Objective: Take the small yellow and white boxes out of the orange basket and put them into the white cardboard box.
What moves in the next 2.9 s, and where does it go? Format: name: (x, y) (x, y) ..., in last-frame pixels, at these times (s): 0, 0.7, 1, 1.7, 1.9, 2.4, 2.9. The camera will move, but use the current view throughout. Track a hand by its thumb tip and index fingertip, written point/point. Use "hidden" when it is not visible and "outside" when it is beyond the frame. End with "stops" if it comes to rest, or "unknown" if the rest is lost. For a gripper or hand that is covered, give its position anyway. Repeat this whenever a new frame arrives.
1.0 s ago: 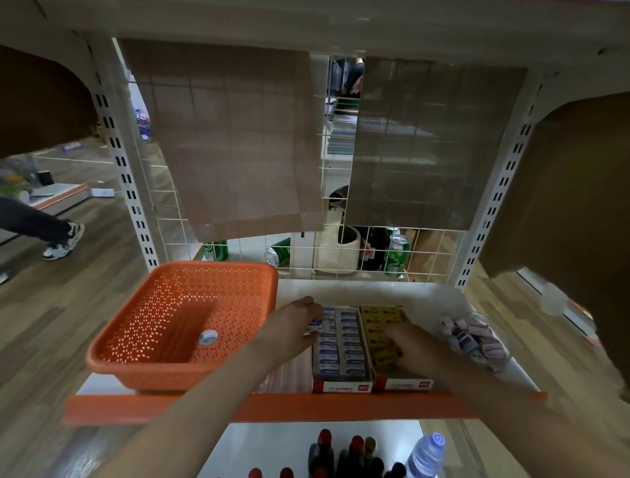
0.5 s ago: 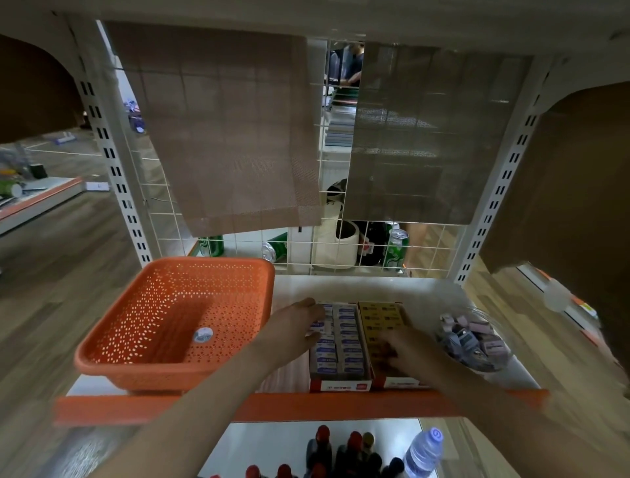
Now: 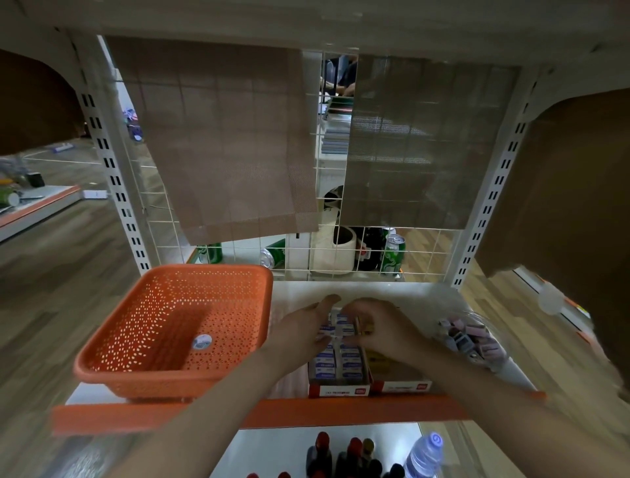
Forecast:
small white and blue box: (335, 315) (353, 296) (353, 308) (346, 311) stops
left hand: (331, 331)/(340, 286) (322, 334)/(318, 287) (322, 344)/(319, 311) (323, 339)/(325, 324) stops
right hand: (341, 341)/(340, 317) (349, 305)/(354, 299) (353, 316)/(351, 307) (341, 314)/(342, 308) stops

